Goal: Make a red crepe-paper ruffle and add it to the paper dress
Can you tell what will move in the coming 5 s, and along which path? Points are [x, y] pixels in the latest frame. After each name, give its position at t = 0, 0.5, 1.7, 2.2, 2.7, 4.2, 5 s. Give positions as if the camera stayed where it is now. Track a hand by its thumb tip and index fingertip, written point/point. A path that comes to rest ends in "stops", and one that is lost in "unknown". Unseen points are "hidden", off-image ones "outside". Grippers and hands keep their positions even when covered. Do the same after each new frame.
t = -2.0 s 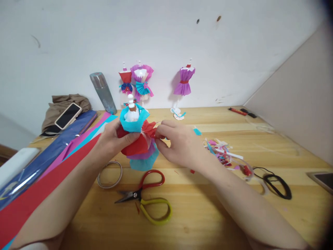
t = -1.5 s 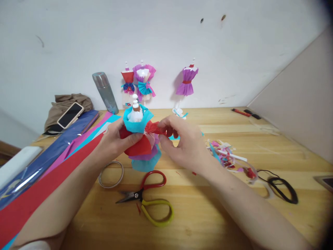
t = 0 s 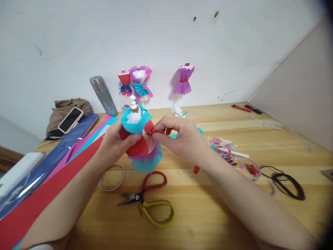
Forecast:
mini mannequin in turquoise tiered paper dress: [141, 138] [147, 132] [146, 128] [147, 129] [146, 128] [144, 127] [140, 131]
red crepe-paper ruffle: [142, 142] [148, 134] [152, 135] [155, 135] [159, 131] [147, 136] [147, 137]
left hand: [143, 133]/[139, 125] [139, 142]/[136, 148] [151, 143]/[147, 152] [150, 143]/[146, 153] [150, 142]/[145, 152] [154, 151]/[154, 162] [139, 134]/[138, 119]
right hand: [153, 133]/[155, 141] [155, 134]/[156, 142] [152, 133]/[153, 140] [152, 126]/[158, 133] [160, 120]/[165, 125] [149, 137]/[149, 136] [146, 137]/[147, 137]

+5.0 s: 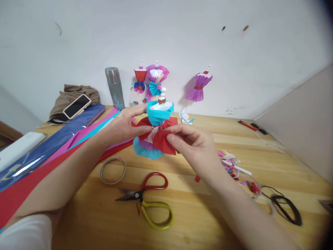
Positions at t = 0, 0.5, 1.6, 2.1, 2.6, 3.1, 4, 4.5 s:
left hand: [152, 131]/[155, 117] [156, 129]/[161, 120] [152, 132]/[160, 129] [153, 127]/[160, 129] [149, 122]/[141, 131] [149, 132]/[145, 136] [153, 127]/[151, 137] [155, 128]/[148, 128]
right hand: [163, 136]/[162, 136] [161, 141]/[154, 135] [157, 147]/[150, 132] [156, 147]/[153, 130] [157, 149]/[151, 132] [158, 151]/[151, 135] [160, 150]/[152, 136] [175, 130]/[170, 126]

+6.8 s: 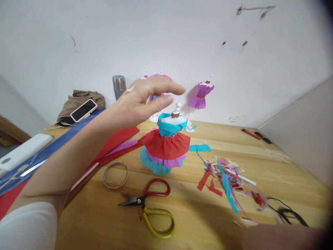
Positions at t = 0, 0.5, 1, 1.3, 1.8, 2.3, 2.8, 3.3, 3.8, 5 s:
mini mannequin in turquoise tiered paper dress: [166, 142] [165, 141] [165, 132] [165, 131] [168, 131] [169, 132] [169, 131] [166, 131] [164, 131] [162, 131]
red crepe-paper ruffle: [166, 145] [164, 142] [164, 135] [165, 134] [167, 136] [168, 137] [169, 138] [166, 136] stops
left hand: [172, 99]/[182, 98] [164, 78]/[169, 76] [173, 99]/[176, 100] [177, 95]/[176, 96] [165, 133]/[168, 122] [156, 122]/[160, 114] [169, 130]/[167, 129] [165, 128]/[167, 123] [163, 129]/[165, 125] [162, 129]/[162, 122]

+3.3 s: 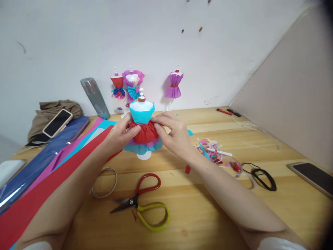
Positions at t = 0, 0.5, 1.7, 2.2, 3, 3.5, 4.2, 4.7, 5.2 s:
left hand: [141, 125]/[143, 119] [139, 127]/[142, 122] [139, 127]/[139, 120] [127, 116]/[132, 122] [120, 138]/[121, 145] [123, 119]/[129, 118] [127, 127]/[126, 128] [135, 145]/[131, 148] [138, 143]/[136, 152]
right hand: [157, 122]/[147, 123] [164, 115]/[155, 117] [157, 127]/[152, 121] [162, 121]/[159, 116] [152, 135]/[141, 136] [146, 107]/[146, 101] [135, 95]/[138, 99] [163, 139]/[154, 135] [157, 143]/[150, 142]

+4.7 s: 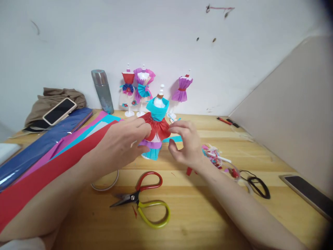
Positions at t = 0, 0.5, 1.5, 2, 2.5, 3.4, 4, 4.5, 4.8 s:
left hand: [145, 140]/[141, 142] [149, 137]/[146, 146] [149, 140]/[150, 143] [152, 139]/[151, 145] [143, 139]/[131, 145] [150, 134]/[149, 142] [158, 140]/[149, 148] [157, 142]/[151, 150] [158, 142]/[153, 152]
right hand: [172, 137]/[166, 131] [168, 139]/[162, 138] [160, 139]/[157, 143] [157, 139]/[157, 143] [160, 144]/[155, 144] [159, 143]/[157, 146] [157, 142]/[155, 147] [156, 142]/[154, 146] [158, 145]/[154, 145]

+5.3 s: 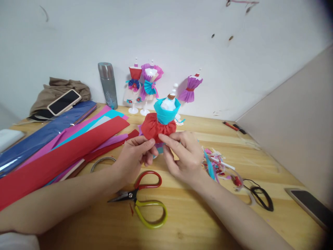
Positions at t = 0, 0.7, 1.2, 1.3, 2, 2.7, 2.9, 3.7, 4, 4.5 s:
thin roll of tape: [104, 166] [104, 166] [104, 166] [104, 166] [104, 166] [104, 166] [104, 166] [137, 185] [132, 169] [116, 169]
narrow red crepe-paper strip: [109, 147] [109, 147] hidden hidden hidden [126, 148] [122, 147] [144, 171] [143, 178] [129, 165]
left hand: [160, 140]/[154, 150] [155, 136]/[148, 144] [147, 129]/[141, 135] [147, 129]/[140, 135] [146, 127]/[139, 135] [127, 136]/[128, 143] [116, 156]/[117, 156] [134, 174]/[141, 171] [129, 161]/[139, 163] [113, 161]/[122, 160]
right hand: [165, 144]/[158, 137] [185, 122]/[181, 120] [175, 125]/[176, 119] [174, 126]/[176, 119] [176, 125]/[176, 121] [167, 156]/[165, 156] [148, 197]/[145, 199] [145, 178]/[148, 186] [145, 169]/[139, 161] [137, 186]/[126, 184]

